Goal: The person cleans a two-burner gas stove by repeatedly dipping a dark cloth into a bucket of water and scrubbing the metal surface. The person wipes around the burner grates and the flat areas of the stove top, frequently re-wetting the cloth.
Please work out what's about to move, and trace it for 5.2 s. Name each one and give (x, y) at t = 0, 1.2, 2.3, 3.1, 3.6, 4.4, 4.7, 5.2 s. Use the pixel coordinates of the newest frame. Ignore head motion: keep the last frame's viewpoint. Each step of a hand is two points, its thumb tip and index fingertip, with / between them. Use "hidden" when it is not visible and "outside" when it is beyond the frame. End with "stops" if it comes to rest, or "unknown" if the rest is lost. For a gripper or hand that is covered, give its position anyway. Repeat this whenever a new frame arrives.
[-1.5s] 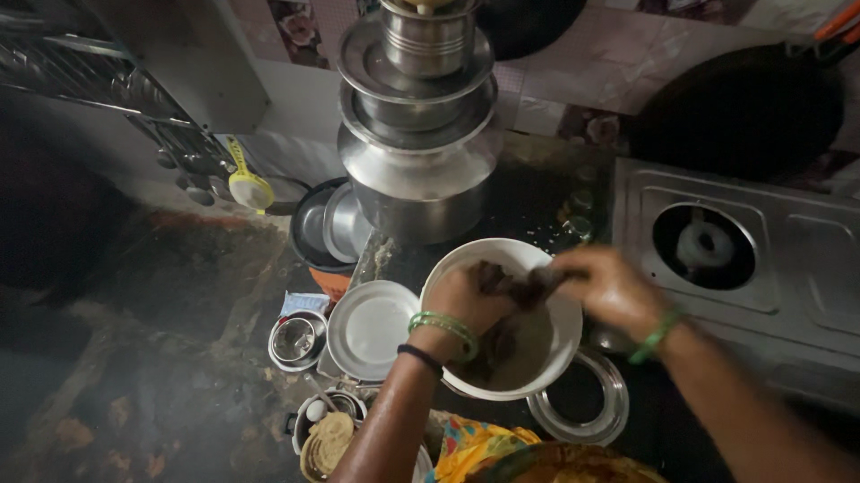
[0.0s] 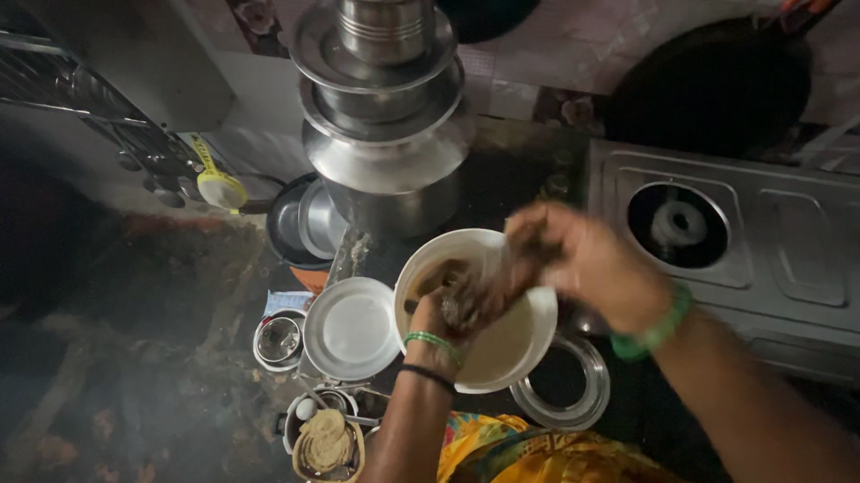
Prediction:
dark brown patterned cloth: (486, 284) (483, 295) (483, 309) (461, 295) (476, 297) (473, 291) (463, 304) (451, 281)
left hand: (449, 287)/(457, 280) (481, 281)/(482, 286) (456, 275)/(496, 279) (495, 307)/(467, 313) (483, 304)/(495, 309) (485, 297)/(495, 300) (496, 318)/(488, 326) (490, 318)/(430, 289)
right hand: (537, 286)/(512, 240) (461, 241)/(458, 243) (468, 242)/(454, 235) (436, 267)/(437, 270) (488, 211)/(456, 229) (451, 264)/(441, 255) (437, 283)/(430, 278) (438, 274)/(434, 267)

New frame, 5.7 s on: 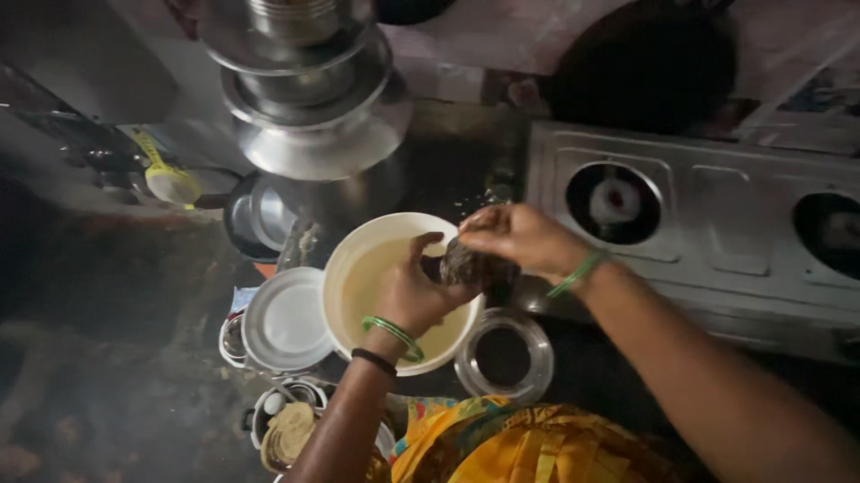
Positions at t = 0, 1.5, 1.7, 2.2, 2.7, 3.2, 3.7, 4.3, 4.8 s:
dark brown patterned cloth: (476, 266) (700, 258) (736, 247) (735, 246) outside (684, 279) (695, 284) (711, 291) (578, 193)
left hand: (471, 288)/(433, 238) (694, 256)/(683, 256) (675, 254)/(663, 277) (627, 221)/(636, 214) (659, 251)/(639, 246) (545, 232)/(531, 211) (604, 203)/(589, 173) (578, 246)/(567, 222) (505, 234)/(484, 220)
right hand: (466, 243)/(460, 239) (743, 275)/(737, 278) (801, 239)/(794, 243) (808, 241)/(809, 244) outside (669, 300)/(655, 255) (569, 154)/(580, 130) (644, 315)/(659, 261) (571, 172)/(594, 145)

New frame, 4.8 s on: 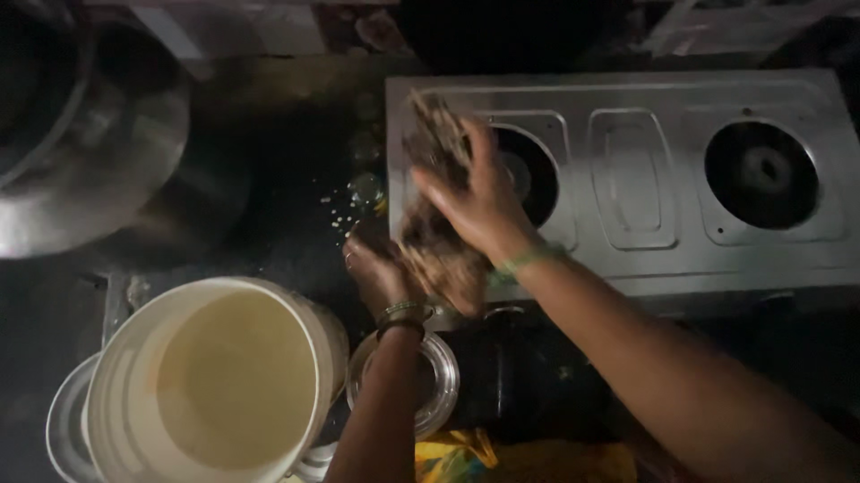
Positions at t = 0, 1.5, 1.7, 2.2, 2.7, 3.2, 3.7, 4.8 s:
dark brown patterned cloth: (438, 201) (458, 255) (489, 258) (581, 209) (479, 98) (452, 113) (547, 113) (685, 279)
left hand: (381, 244)/(354, 228) (372, 241)/(330, 221) (404, 232)/(362, 207) (447, 235)/(413, 200) (446, 229)/(415, 194) (440, 229)/(411, 191) (438, 228)/(411, 191) (571, 255)/(559, 207)
right hand: (417, 180)/(453, 124) (443, 302)/(419, 253) (496, 312)/(468, 265) (571, 227)/(552, 189) (484, 90)/(463, 49) (452, 147)/(420, 119) (545, 149)/(524, 107) (734, 281)/(690, 267)

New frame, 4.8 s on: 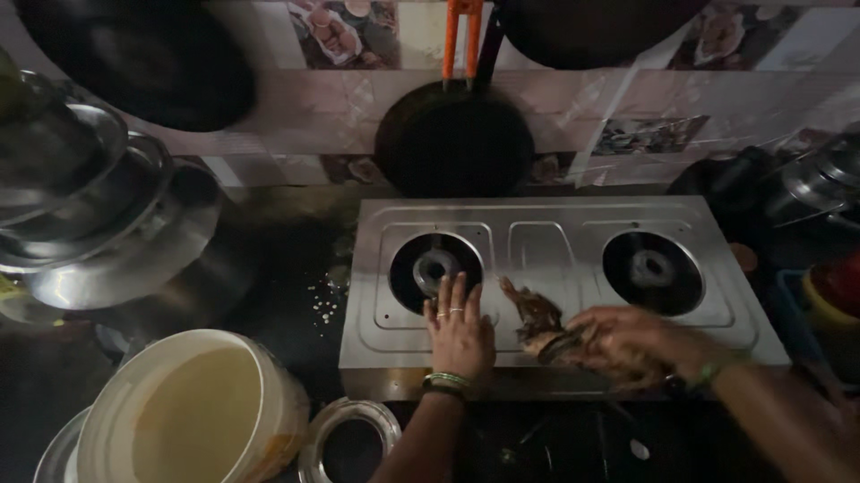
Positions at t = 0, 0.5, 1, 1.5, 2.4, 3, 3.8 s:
dark brown patterned cloth: (564, 338) (539, 311) (512, 235) (571, 292) (606, 305) (580, 215) (656, 212)
left hand: (484, 321)/(475, 284) (506, 307)/(485, 277) (515, 317)/(490, 279) (513, 311)/(492, 275) (568, 300)/(536, 270) (617, 299)/(588, 260) (617, 296)/(589, 262)
right hand: (593, 337)/(571, 331) (522, 353)/(511, 316) (507, 252)/(495, 223) (549, 319)/(560, 274) (589, 336)/(561, 308) (607, 239)/(572, 227) (665, 241)/(635, 217)

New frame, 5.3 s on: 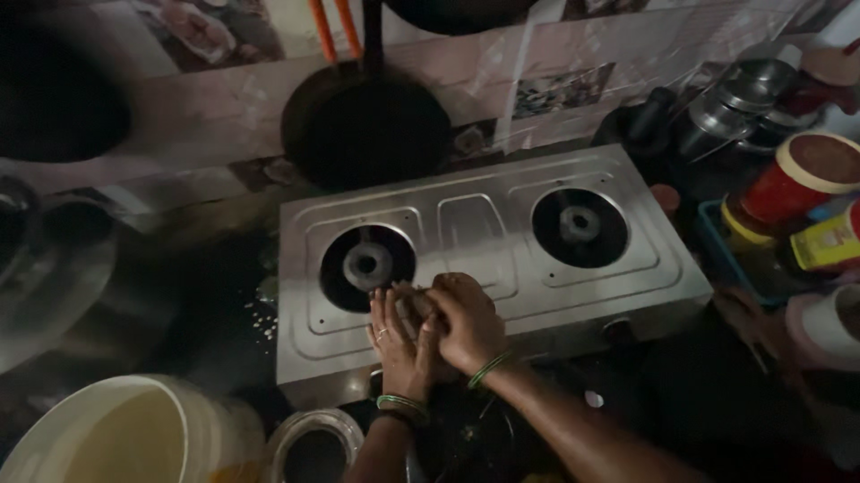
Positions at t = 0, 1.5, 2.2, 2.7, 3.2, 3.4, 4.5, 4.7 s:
dark brown patterned cloth: (419, 311) (329, 356) (575, 304) (649, 250) (607, 176) (613, 185) (483, 249) (490, 279)
left hand: (431, 322)/(390, 288) (308, 398)/(273, 354) (551, 332)/(535, 291) (580, 286)/(554, 257) (585, 284)/(558, 250) (584, 285)/(557, 250) (491, 291)/(460, 260) (494, 292)/(460, 261)
right hand: (429, 314)/(428, 288) (358, 396)/(328, 357) (598, 338)/(568, 297) (644, 265)/(634, 227) (598, 168)/(601, 138) (609, 183)/(614, 153) (487, 271)/(460, 234) (497, 329)/(449, 290)

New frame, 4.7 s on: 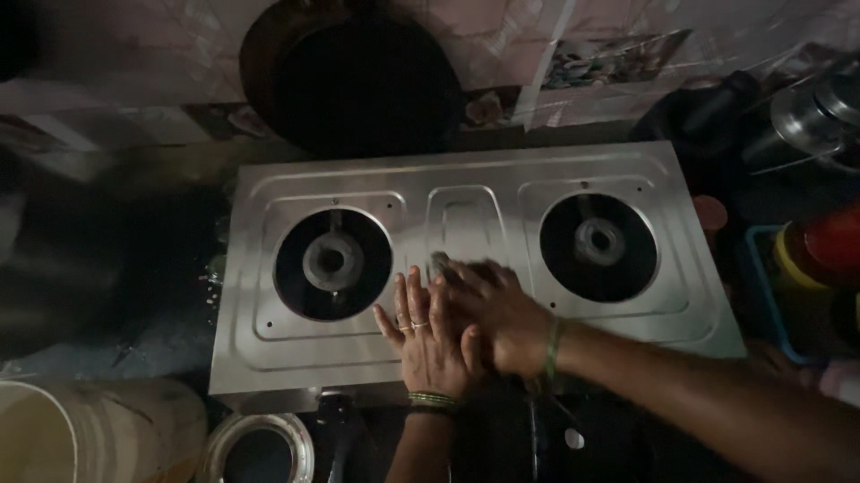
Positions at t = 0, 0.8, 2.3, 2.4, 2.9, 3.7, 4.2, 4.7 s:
dark brown patterned cloth: (470, 298) (500, 304) (424, 249) (413, 214) (225, 199) (260, 394) (514, 358) (472, 343)
left hand: (471, 319)/(436, 274) (473, 318)/(442, 272) (258, 327)/(234, 305) (240, 335)/(215, 312) (230, 336)/(193, 308) (206, 372)/(173, 348) (345, 361)/(312, 328) (352, 368)/(304, 323)
right hand: (469, 361)/(417, 305) (515, 322)/(454, 296) (434, 253)/(414, 222) (420, 208)/(414, 175) (264, 220)/(248, 187) (324, 407)/(281, 397) (543, 371)/(522, 347) (376, 297)/(349, 244)

